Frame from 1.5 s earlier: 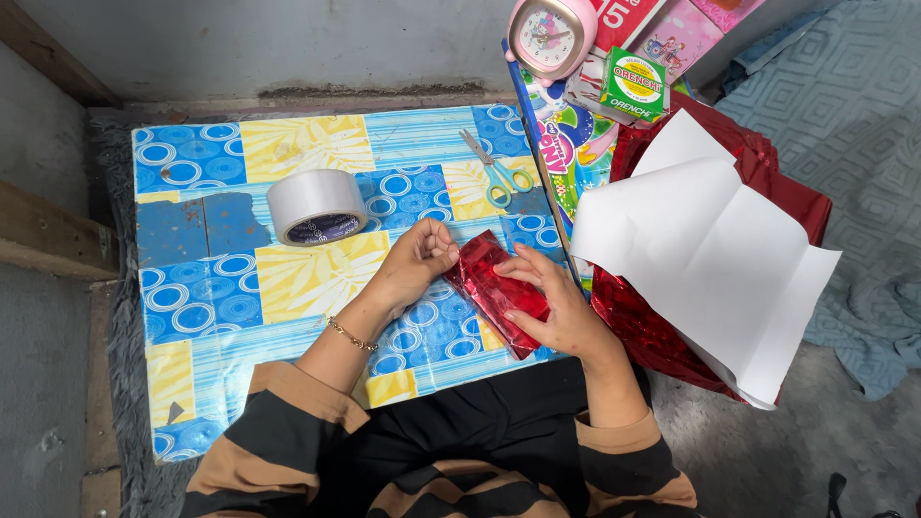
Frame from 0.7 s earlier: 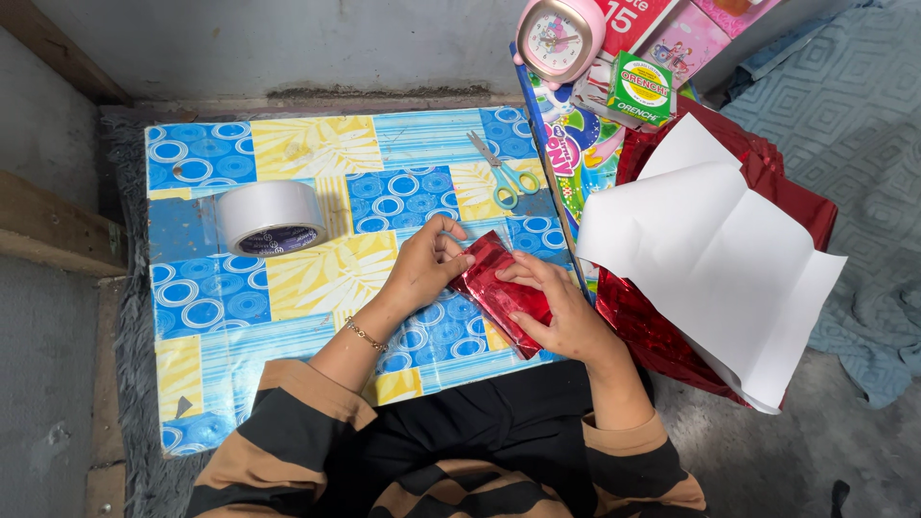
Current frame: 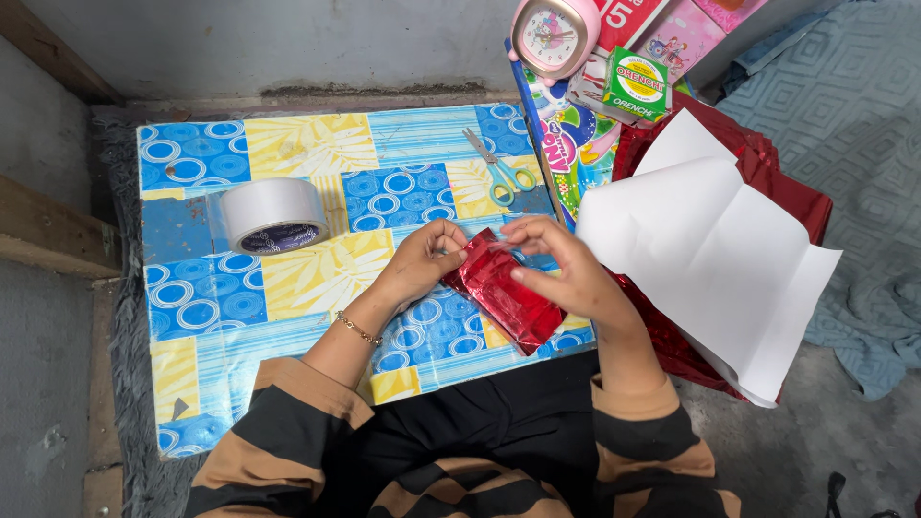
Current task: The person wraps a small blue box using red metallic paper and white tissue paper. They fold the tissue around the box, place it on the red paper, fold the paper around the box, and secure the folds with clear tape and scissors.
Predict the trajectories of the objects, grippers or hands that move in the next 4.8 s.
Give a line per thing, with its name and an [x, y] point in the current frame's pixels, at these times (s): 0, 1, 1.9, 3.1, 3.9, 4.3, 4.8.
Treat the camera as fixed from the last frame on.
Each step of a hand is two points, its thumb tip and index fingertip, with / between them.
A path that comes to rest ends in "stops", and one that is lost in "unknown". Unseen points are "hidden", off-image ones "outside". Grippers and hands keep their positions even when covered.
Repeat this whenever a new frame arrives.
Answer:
small box wrapped in red metallic paper: [505, 292] [506, 300] [508, 305] [502, 302] [498, 293] [499, 298] [485, 293]
left hand: [466, 256]/[466, 246] [459, 254]/[459, 242] [460, 254]/[461, 242] [454, 248]/[458, 238] [459, 257]/[457, 241] [463, 265]/[460, 243] [452, 268]/[450, 235]
right hand: [517, 273]/[512, 242] [476, 257]/[474, 251] [468, 267]/[465, 256] [467, 266]/[463, 244] [505, 293]/[502, 275] [487, 284]/[481, 262] [479, 297]/[484, 261]

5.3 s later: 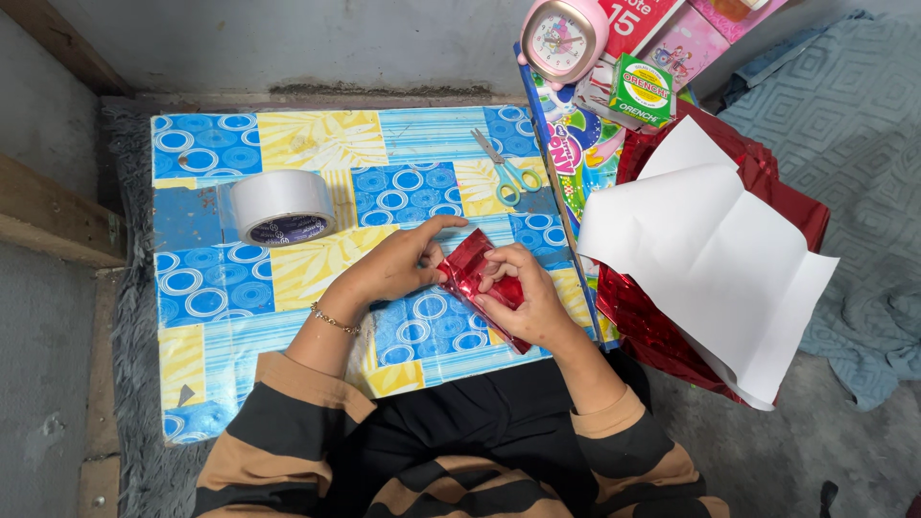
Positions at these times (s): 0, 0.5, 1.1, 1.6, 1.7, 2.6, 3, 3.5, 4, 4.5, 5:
small box wrapped in red metallic paper: [488, 288] [490, 262] [469, 260] [454, 296] [454, 300] [476, 267] [470, 269] [472, 271] [481, 270] [490, 276] [482, 267]
left hand: [442, 281]/[465, 227] [457, 253]/[466, 212] [421, 257]/[477, 208] [410, 258]/[485, 253] [418, 259]/[487, 257] [480, 259]/[482, 232] [486, 257]/[472, 188] [488, 266]/[484, 221] [489, 264]/[493, 203] [485, 258]/[496, 195] [472, 241]/[470, 196]
right hand: [476, 300]/[488, 255] [480, 306]/[537, 235] [447, 305]/[527, 255] [480, 279]/[536, 201] [467, 289]/[505, 188] [491, 238]/[537, 157] [487, 241]/[532, 156] [490, 234]/[539, 145] [487, 244]/[519, 133] [488, 246]/[504, 130] [514, 227]/[538, 155]

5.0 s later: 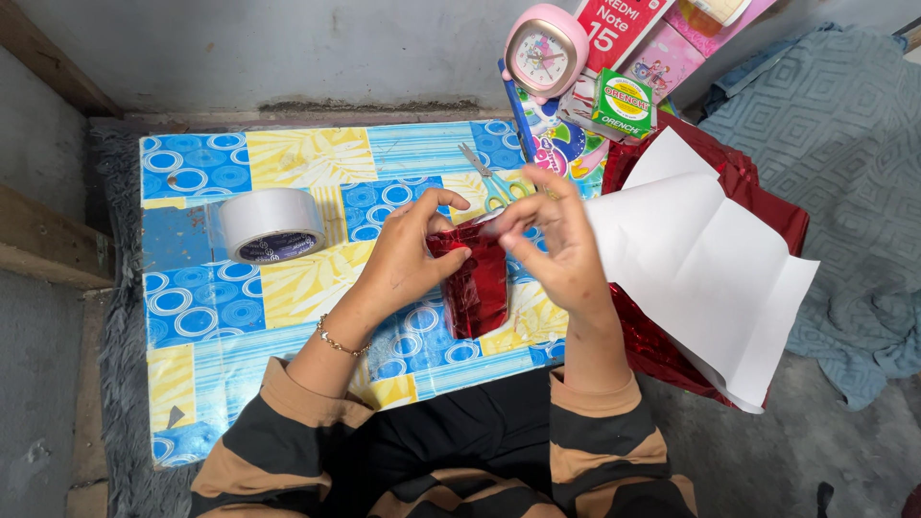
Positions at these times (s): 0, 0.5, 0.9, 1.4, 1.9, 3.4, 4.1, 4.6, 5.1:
small box wrapped in red metallic paper: [473, 278] [474, 284] [474, 285] [472, 284] [479, 287] [468, 279] [470, 267] [467, 257] [455, 236]
left hand: [464, 252]/[461, 209] [457, 244]/[463, 213] [456, 246]/[462, 215] [458, 244]/[463, 214] [454, 250]/[474, 217] [469, 258]/[463, 175] [475, 253]/[459, 182] [470, 262]/[462, 208] [456, 233]/[437, 193]
right hand: [505, 238]/[526, 169] [478, 259]/[477, 200] [470, 257]/[476, 199] [462, 264]/[476, 204] [463, 256]/[491, 183] [470, 245]/[475, 233] [476, 226]/[481, 220] [483, 198]/[484, 182] [457, 260]/[489, 193]

